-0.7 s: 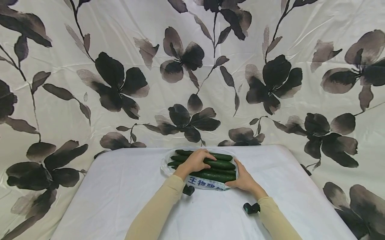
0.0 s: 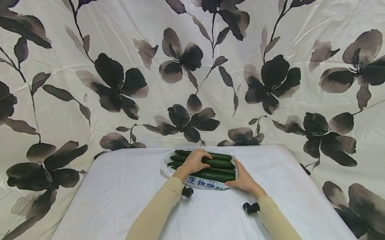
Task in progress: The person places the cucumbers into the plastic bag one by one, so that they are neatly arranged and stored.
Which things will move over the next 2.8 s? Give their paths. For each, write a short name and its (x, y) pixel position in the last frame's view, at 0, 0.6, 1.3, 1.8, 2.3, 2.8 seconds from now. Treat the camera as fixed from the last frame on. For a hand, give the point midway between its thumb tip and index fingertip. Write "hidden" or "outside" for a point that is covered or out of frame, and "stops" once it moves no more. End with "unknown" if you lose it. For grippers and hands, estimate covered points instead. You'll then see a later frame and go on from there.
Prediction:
left hand: (206, 161) (192, 162) (172, 171) (154, 174) (130, 168) (100, 162)

